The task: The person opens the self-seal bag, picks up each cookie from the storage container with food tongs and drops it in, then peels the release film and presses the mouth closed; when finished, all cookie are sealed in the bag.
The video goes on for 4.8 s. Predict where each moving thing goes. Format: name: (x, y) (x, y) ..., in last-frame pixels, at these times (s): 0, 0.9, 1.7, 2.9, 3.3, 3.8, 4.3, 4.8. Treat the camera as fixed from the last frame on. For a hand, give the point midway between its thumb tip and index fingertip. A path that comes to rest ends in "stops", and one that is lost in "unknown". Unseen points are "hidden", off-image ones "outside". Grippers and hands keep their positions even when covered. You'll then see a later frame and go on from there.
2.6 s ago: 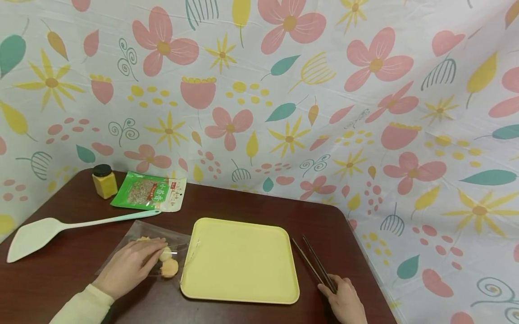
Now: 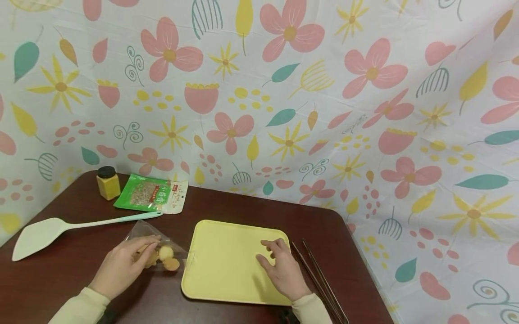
left hand: (166, 243) (168, 243) (166, 242) (146, 238) (143, 241) (128, 234) (125, 224) (157, 236)
right hand: (267, 249) (212, 249) (203, 260) (195, 233) (189, 226) (182, 222) (170, 221) (163, 225)

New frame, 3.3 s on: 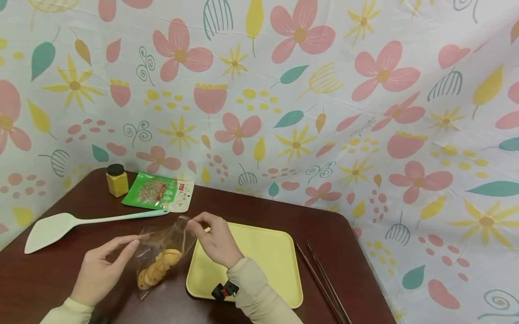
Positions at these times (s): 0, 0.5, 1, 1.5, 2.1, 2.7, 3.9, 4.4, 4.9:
clear self-seal bag with cookies: (161, 255) (157, 254) (155, 254) (158, 258) (156, 257) (151, 257) (149, 252) stops
left hand: (150, 239) (136, 231) (133, 221) (164, 234) (157, 233) (153, 233) (143, 232) (133, 227) (140, 227)
right hand: (196, 225) (189, 221) (177, 219) (170, 223) (171, 224) (172, 241) (183, 241) (199, 227) (188, 223)

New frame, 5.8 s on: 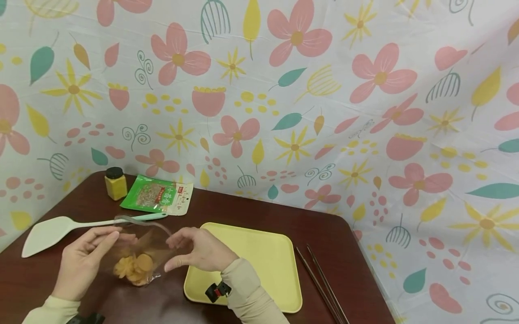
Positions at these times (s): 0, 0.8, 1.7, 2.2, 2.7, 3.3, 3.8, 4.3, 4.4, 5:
clear self-seal bag with cookies: (139, 253) (144, 255) (151, 259) (152, 266) (152, 267) (152, 266) (153, 263) stops
thin release film strip: hidden hidden hidden hidden hidden hidden (162, 220) (183, 216) (188, 215) (210, 212)
left hand: (128, 231) (128, 231) (156, 225) (160, 232) (162, 232) (162, 232) (162, 232) (151, 232) (148, 231) (142, 231)
right hand: (174, 253) (191, 241) (174, 226) (157, 228) (161, 225) (164, 222) (174, 215) (203, 202) (211, 200) (244, 193)

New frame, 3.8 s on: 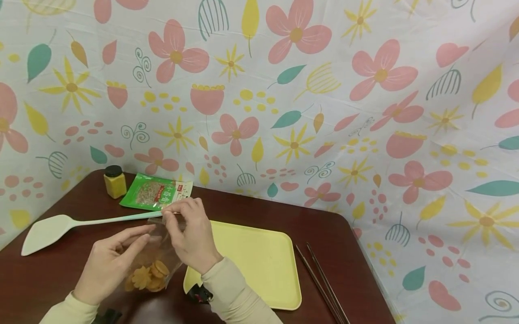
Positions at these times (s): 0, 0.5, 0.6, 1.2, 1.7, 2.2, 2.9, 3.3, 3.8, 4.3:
thin release film strip: (161, 219) (182, 215) (187, 213) (209, 210) (218, 210) (224, 215) hidden hidden hidden hidden
left hand: (161, 231) (149, 230) (147, 230) (140, 229) (138, 231) (134, 228) (132, 231) (129, 230) (128, 235) (134, 234)
right hand: (173, 214) (202, 201) (210, 199) (243, 191) (256, 190) (253, 193) (192, 227) (191, 229) (190, 232) (190, 235)

